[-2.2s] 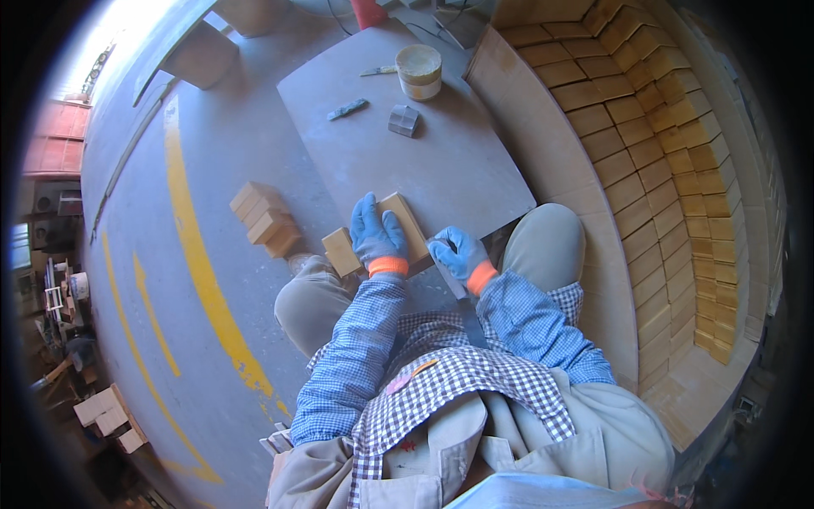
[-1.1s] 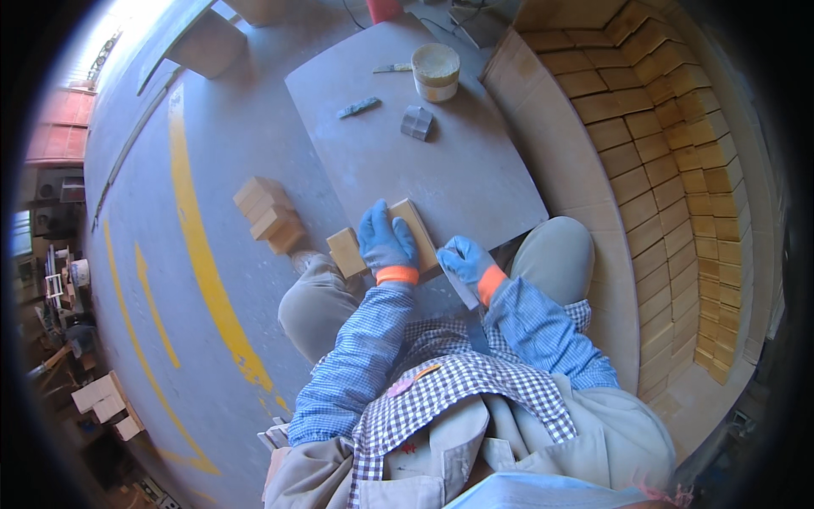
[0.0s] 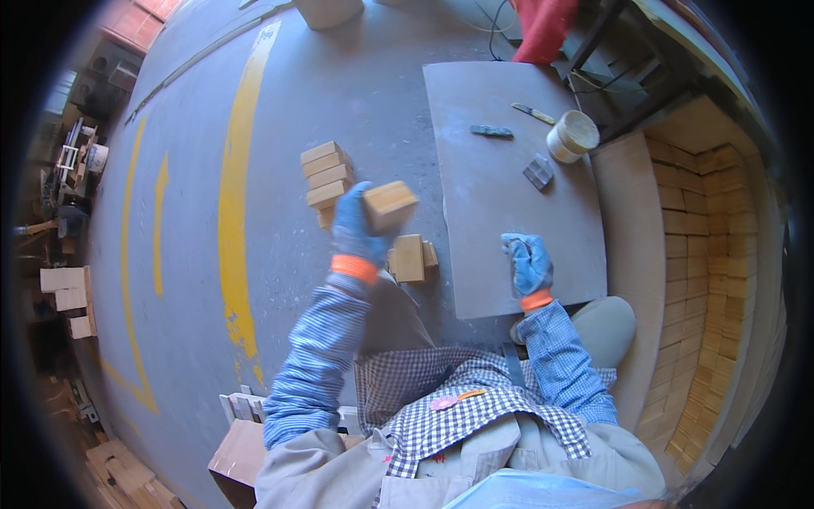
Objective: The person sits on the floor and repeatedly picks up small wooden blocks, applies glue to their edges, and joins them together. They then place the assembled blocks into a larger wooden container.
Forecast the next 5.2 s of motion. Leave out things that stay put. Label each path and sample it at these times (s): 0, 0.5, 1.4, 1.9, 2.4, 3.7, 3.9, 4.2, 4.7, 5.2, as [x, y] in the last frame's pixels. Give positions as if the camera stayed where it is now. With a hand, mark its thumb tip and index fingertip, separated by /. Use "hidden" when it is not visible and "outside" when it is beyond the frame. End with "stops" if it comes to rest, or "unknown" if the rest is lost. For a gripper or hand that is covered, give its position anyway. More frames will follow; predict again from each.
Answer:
folded sandpaper strip: [513, 270] [518, 278] [509, 291] [480, 276] [508, 234] [505, 305] [501, 289] [502, 257] [506, 304] [507, 313]
small wooden block: [389, 206] [343, 210] [336, 212] stops
small wooden block: [407, 258] [407, 258] [409, 255] [388, 224] [499, 199] [519, 262] [518, 256] stops
small wooden block: hidden hidden [427, 251] [413, 220] [473, 191] [496, 172] stops
left hand: [396, 228]/[370, 190] [341, 213]/[341, 203] [412, 238]/[422, 256] [387, 228]/[397, 227] [462, 150]/[451, 174] [490, 233]/[483, 213] stops
right hand: [516, 245]/[510, 244] [525, 255]/[523, 253] [518, 277]/[516, 273] [481, 262]/[481, 257] [507, 209]/[510, 214] [506, 282]/[506, 282] [505, 261]/[510, 266] [506, 239]/[512, 245] [499, 261]/[504, 270] [497, 266]/[501, 274]

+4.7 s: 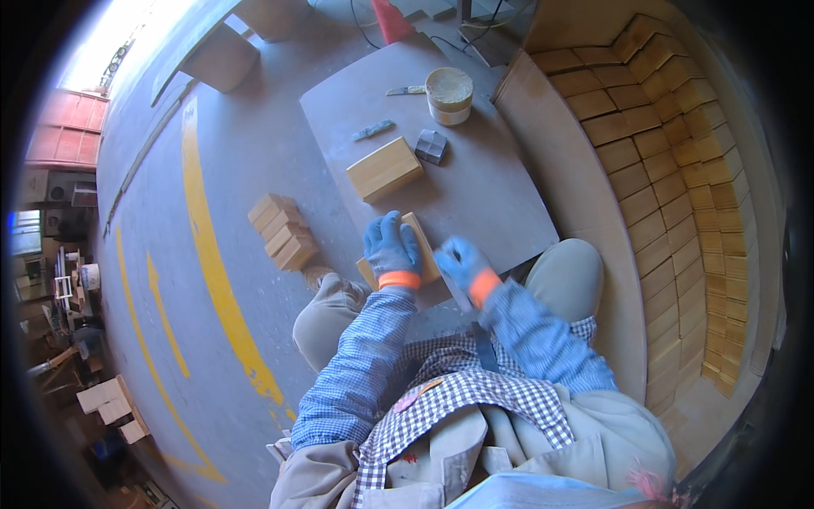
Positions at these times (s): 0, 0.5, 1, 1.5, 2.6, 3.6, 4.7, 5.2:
folded sandpaper strip: [454, 286] [459, 294] [459, 312] [460, 291] [458, 289] [454, 293] [460, 282] [453, 260]
left hand: [407, 228]/[396, 214] [407, 228]/[397, 214] [401, 226]/[390, 212] [412, 251]/[403, 233] [411, 236]/[405, 236] [406, 248]/[390, 230] [412, 234]/[400, 216] [412, 233]/[400, 214]
right hand: [431, 248]/[441, 254] [432, 253]/[440, 259] [443, 287]/[450, 289] [447, 259]/[454, 263] [438, 240]/[446, 247] [444, 260]/[447, 263] [441, 244]/[452, 251] [431, 228]/[440, 233]

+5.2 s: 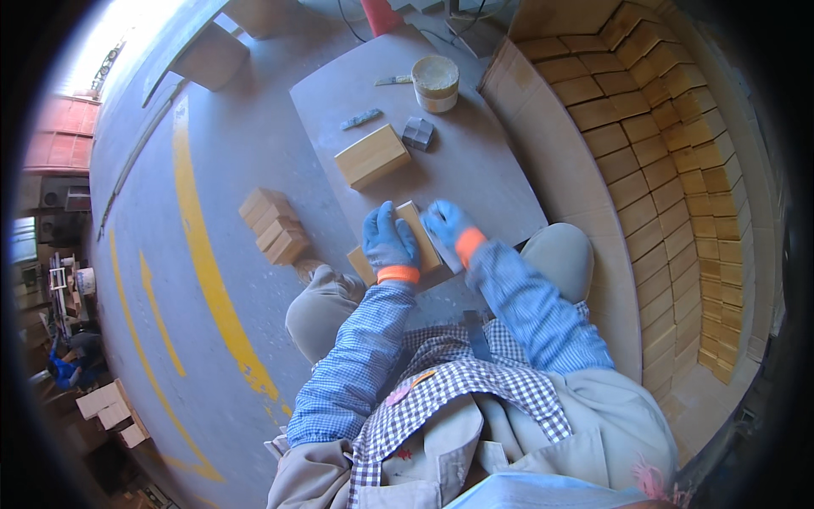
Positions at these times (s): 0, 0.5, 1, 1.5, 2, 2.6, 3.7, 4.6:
folded sandpaper strip: [443, 248] [454, 291] [456, 269] [454, 275] [456, 261] [456, 252] [438, 240] [437, 234]
small wooden block: [415, 237] [410, 241] [411, 238] [411, 239] [412, 239] [414, 234] [266, 211] [242, 204]
left hand: [400, 220]/[388, 203] [389, 234]/[370, 220] [425, 253]/[400, 211] [426, 252]/[404, 215] [429, 254]/[405, 215] [424, 249]/[404, 211] [275, 227]/[253, 204] [373, 181]/[336, 136]
right hand: [420, 216]/[429, 221] [445, 260]/[450, 262] [440, 237]/[448, 240] [437, 236]/[445, 237] [428, 228]/[436, 233] [432, 220]/[439, 227] [433, 200]/[435, 207] [439, 205]/[438, 209]

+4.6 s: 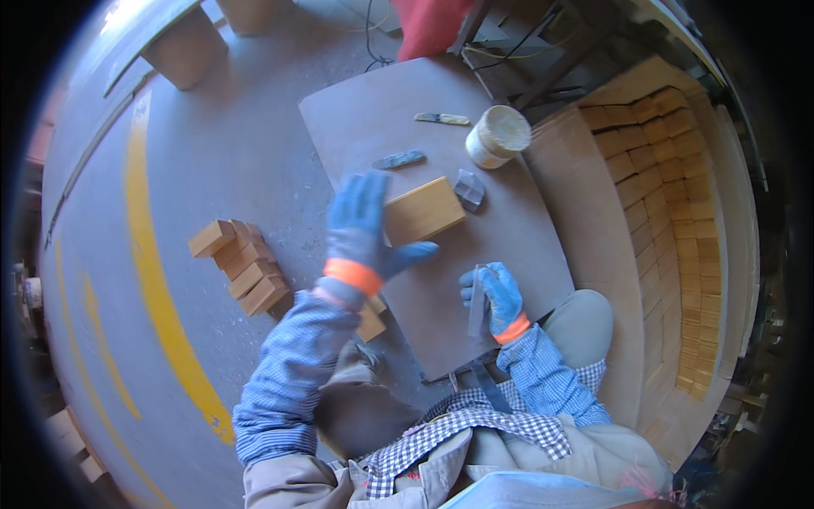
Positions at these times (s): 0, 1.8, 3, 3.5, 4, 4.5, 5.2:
folded sandpaper strip: [477, 303] [479, 312] [481, 344] [493, 357] [481, 338] [484, 348] [480, 341]
small wooden block: [424, 213] [455, 298] [455, 312] [458, 311] [455, 309] [459, 309] [441, 311]
left hand: [408, 240]/[373, 180] [457, 308]/[448, 273] [443, 284]/[423, 263] [440, 282]/[425, 269] [439, 282]/[429, 269] [440, 282]/[429, 268] [421, 300]/[390, 285]
right hand: [482, 274]/[475, 275] [459, 280]/[463, 285] [469, 309]/[470, 310] [482, 327]/[486, 329] [469, 300]/[475, 302] [462, 310]/[468, 313] [473, 314]/[475, 317]

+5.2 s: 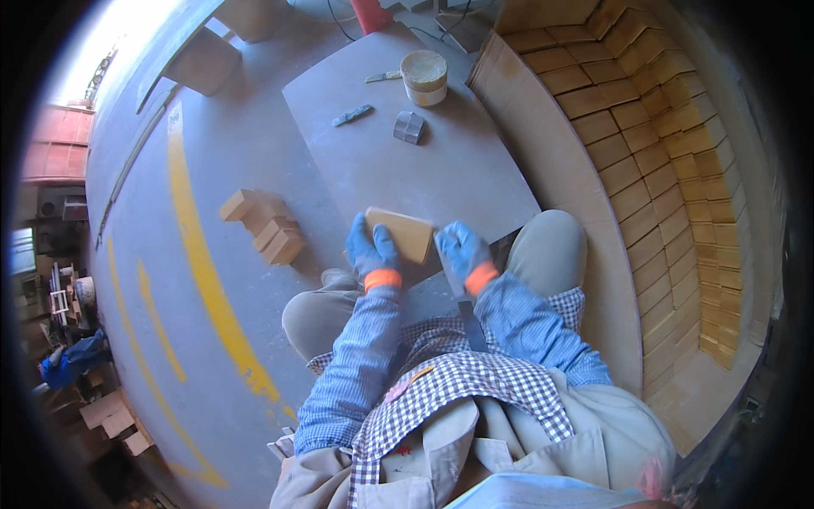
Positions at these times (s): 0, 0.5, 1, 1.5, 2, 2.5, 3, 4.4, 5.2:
folded sandpaper strip: [449, 268] [443, 270] [437, 254] [437, 236] [439, 249] [441, 260] [446, 269] [417, 230] [426, 232]
small wooden block: [399, 234] [406, 231] [407, 230] [409, 230] [397, 231] [403, 226] [405, 226] [304, 205] [247, 210]
left hand: [382, 226]/[358, 216] [401, 218]/[398, 211] [401, 220]/[398, 213] [401, 216]/[396, 212] [391, 240]/[370, 221] [393, 215]/[373, 198] [395, 215]/[377, 199] [329, 224]/[286, 199] [251, 222]/[235, 200]
right hand: [437, 240]/[443, 245] [431, 225]/[439, 231] [429, 220]/[438, 225] [424, 209]/[428, 217] [428, 223]/[431, 227] [425, 223]/[432, 227] [428, 233]/[438, 236] [410, 203]/[407, 205] [426, 202]/[428, 201]

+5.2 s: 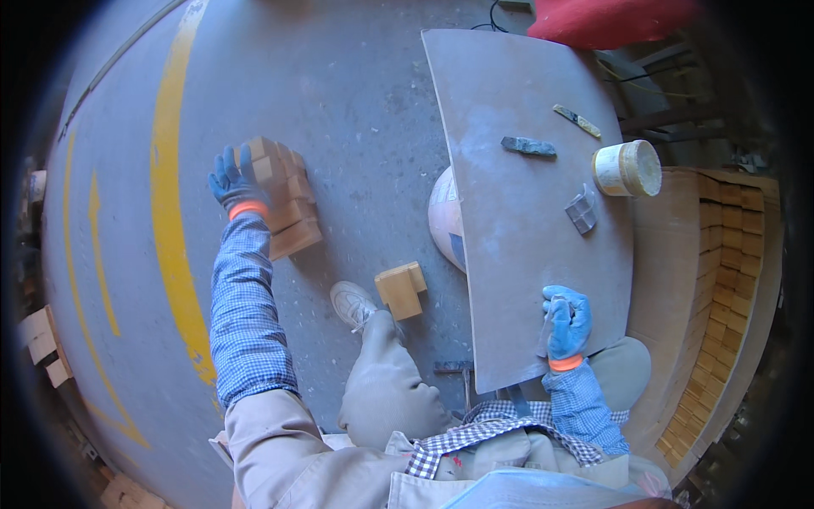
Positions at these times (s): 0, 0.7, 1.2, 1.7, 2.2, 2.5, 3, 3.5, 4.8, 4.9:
folded sandpaper strip: [546, 331] [547, 329] [548, 329] [548, 328] [544, 326] [541, 303] [587, 279] [588, 243] [628, 266] [633, 270]
small stack of wooden blocks: [401, 289] [401, 289] [405, 288] [411, 288] [375, 262] [568, 287] [598, 307] stops
left hand: [259, 186]/[247, 148] [416, 300]/[381, 262] [407, 275]/[382, 271] [411, 278]/[396, 269] [319, 257]/[334, 233] [512, 211]/[488, 199] [439, 189]/[398, 188] [448, 198]/[416, 196] [483, 415]/[482, 406] [483, 417]/[481, 410]
right hand: [560, 300]/[556, 295] [561, 300]/[558, 295] [562, 301]/[559, 297] [562, 301]/[559, 297] [550, 296]/[549, 289] [552, 281]/[543, 279] [602, 253]/[597, 252] [594, 214]/[590, 211] [645, 238]/[635, 231] [649, 240]/[642, 230]

